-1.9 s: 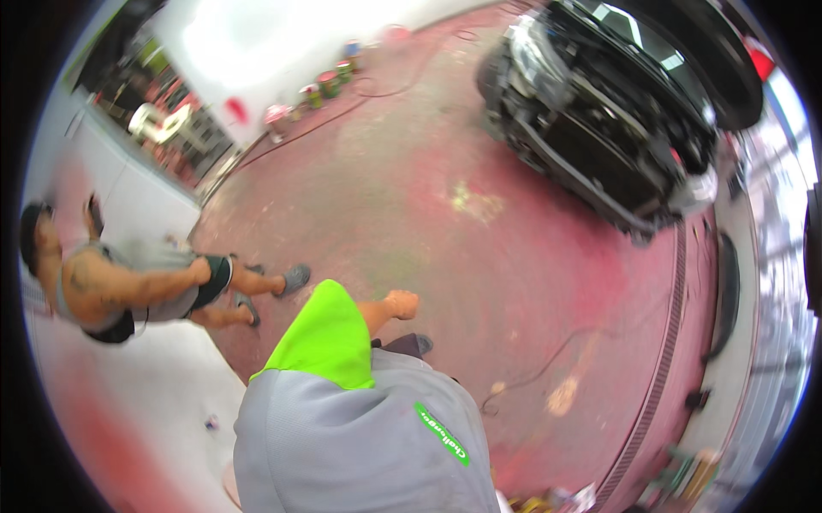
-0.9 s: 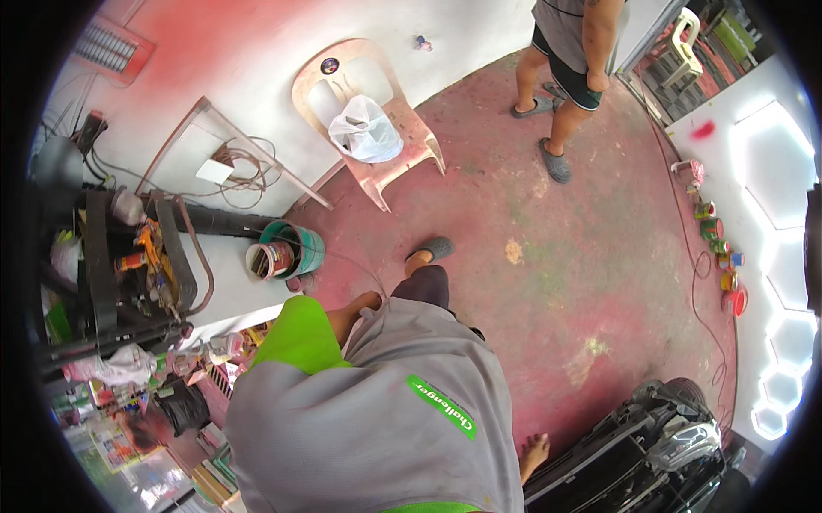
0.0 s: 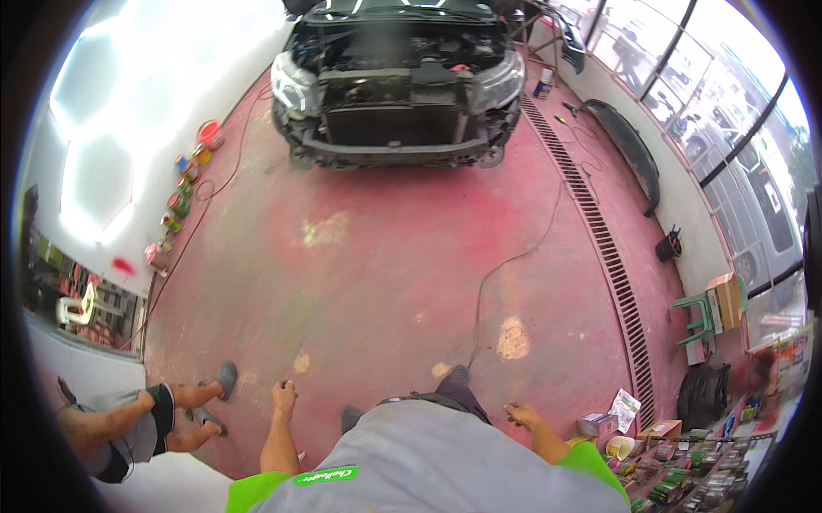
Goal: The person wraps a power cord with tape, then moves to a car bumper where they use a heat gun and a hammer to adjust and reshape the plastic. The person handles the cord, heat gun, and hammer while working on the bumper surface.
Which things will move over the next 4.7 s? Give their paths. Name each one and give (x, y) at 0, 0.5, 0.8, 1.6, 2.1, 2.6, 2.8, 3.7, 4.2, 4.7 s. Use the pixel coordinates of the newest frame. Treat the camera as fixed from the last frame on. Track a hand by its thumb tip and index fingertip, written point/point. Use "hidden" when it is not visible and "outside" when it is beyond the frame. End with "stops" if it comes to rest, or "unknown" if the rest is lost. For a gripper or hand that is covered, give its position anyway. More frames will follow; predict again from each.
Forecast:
left hand: (292, 384)/(292, 383) (402, 354)/(397, 355) (417, 295)/(412, 302) (509, 157)/(502, 163) (521, 122)/(514, 125) (559, 72)/(556, 74) (540, 85)/(536, 87) (567, 104)/(563, 105) (565, 115)/(562, 117) (575, 106)/(573, 107)
right hand: (504, 406)/(508, 406) (553, 379)/(550, 384) (562, 338)/(558, 345) (599, 206)/(597, 215) (602, 156)/(601, 163) (598, 133)/(596, 137) (608, 118)/(608, 123) (565, 120)/(561, 125) (571, 169)/(574, 176) (568, 161)/(567, 164)

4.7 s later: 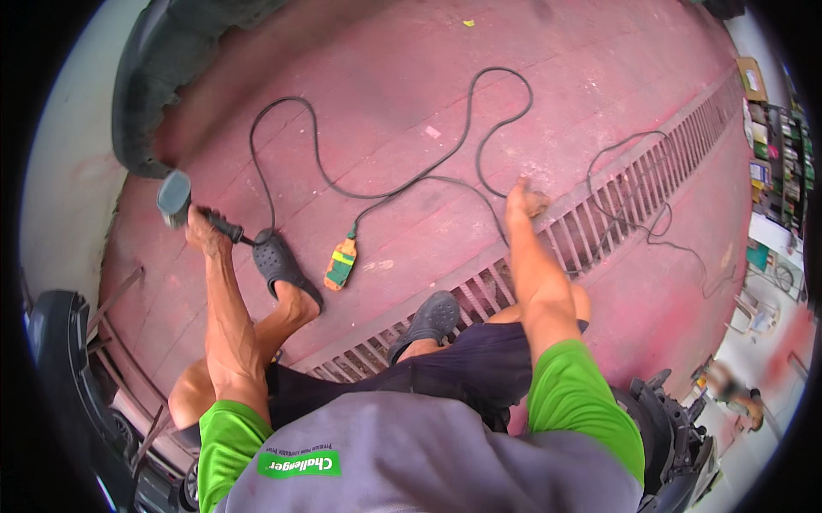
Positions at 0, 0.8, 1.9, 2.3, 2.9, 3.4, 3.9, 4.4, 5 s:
green Makita corded heat gun: (180, 203) (151, 294) (150, 297) (147, 303) (123, 303) (82, 236) (57, 213) hidden hidden
orange and green extension cord socket: (340, 264) (340, 264) (337, 214) (336, 214) (349, 211) (345, 204) (307, 238) (307, 238) hidden
left hand: (194, 203)/(199, 207) (81, 261)/(78, 199) (58, 290)/(61, 238) (55, 291)/(58, 246) (42, 287)/(46, 241) (78, 243)/(80, 207) (101, 247)/(98, 220) unknown
right hand: (516, 177)/(526, 180) (381, 215)/(371, 206) (363, 215)/(365, 203) (354, 212)/(361, 202) (374, 212)/(373, 204) (357, 221)/(360, 214) (262, 231)/(291, 183) unknown

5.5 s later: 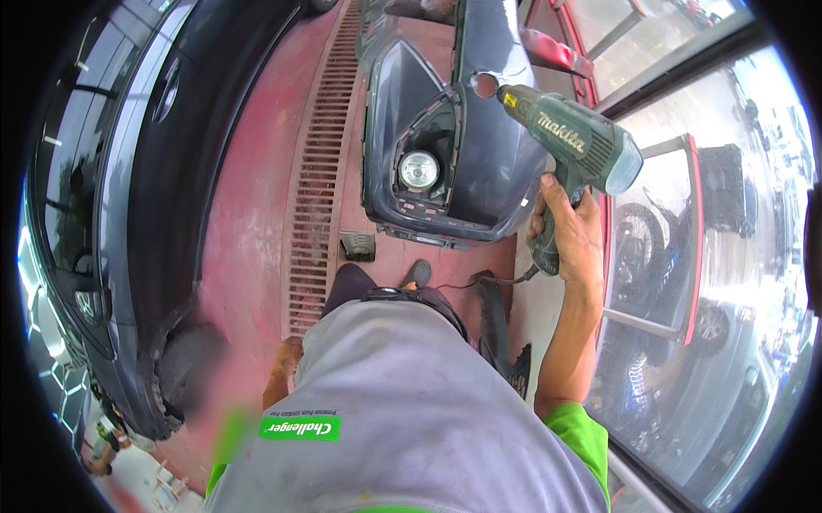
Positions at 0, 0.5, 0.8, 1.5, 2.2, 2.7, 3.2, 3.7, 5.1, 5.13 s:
green Makita corded heat gun: (572, 141) (564, 118) (553, 117) (546, 108) (546, 98) (546, 98) (541, 99) (542, 102) (535, 95) (539, 95)
left hand: (301, 342)/(301, 339) (305, 338)/(307, 338) (295, 331)/(296, 328) (305, 329)/(306, 327) stops
right hand: (544, 179)/(548, 190) (550, 154)/(551, 165) (532, 155)/(538, 166) (526, 144)/(531, 155) (522, 137)/(529, 148) (522, 139)/(528, 149) (522, 138)/(532, 151) (523, 143)/(531, 154) (518, 136)/(525, 146) (518, 136)/(525, 146)

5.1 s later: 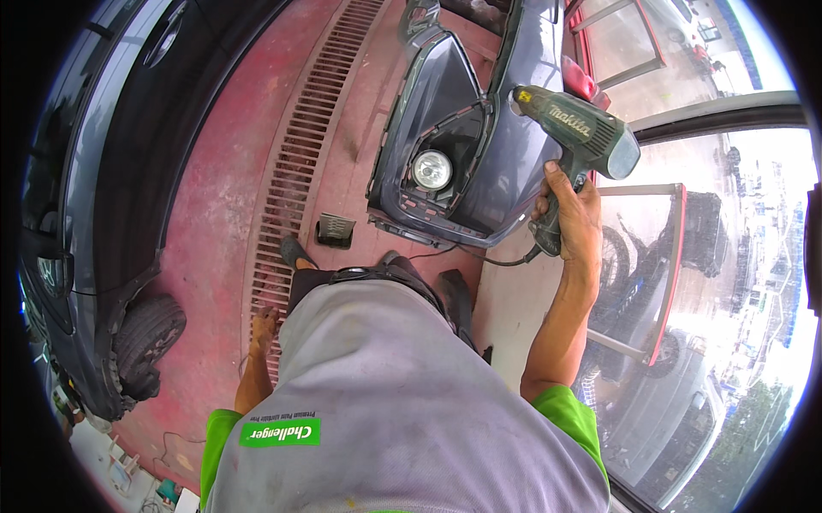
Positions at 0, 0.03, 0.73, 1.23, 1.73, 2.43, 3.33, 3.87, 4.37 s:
green Makita corded heat gun: (575, 130) (579, 131) (577, 131) (580, 131) (584, 130) (586, 131) (589, 110) (565, 99) (563, 110)
right hand: (552, 164)/(553, 173) (552, 164)/(553, 173) (553, 163)/(557, 175) (553, 161)/(555, 171) (552, 161)/(557, 171) (554, 163)/(559, 173) (564, 133)/(566, 152) (540, 129)/(547, 147) (537, 140)/(545, 158)

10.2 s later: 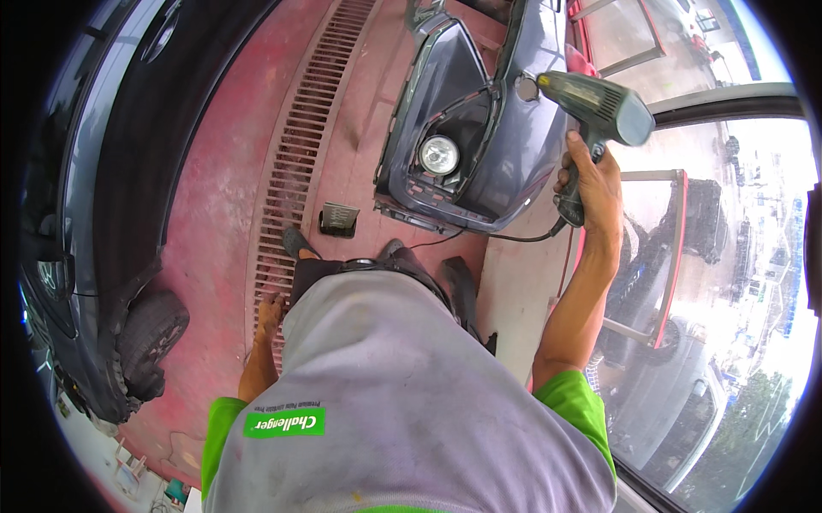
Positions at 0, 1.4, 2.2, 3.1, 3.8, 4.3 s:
green Makita corded heat gun: (596, 109) (364, 450) (329, 381) (342, 373) (342, 373) hidden
left hand: (282, 295)/(285, 294) (337, 443)/(351, 435) (327, 369)/(331, 369) (333, 401)/(336, 392) (381, 506)/(384, 499) (403, 503)/(406, 498)
right hand: (572, 132)/(572, 147) (361, 443)/(361, 428) (137, 385)/(130, 379) (199, 425)/(192, 415) (287, 508)/(282, 500) outside

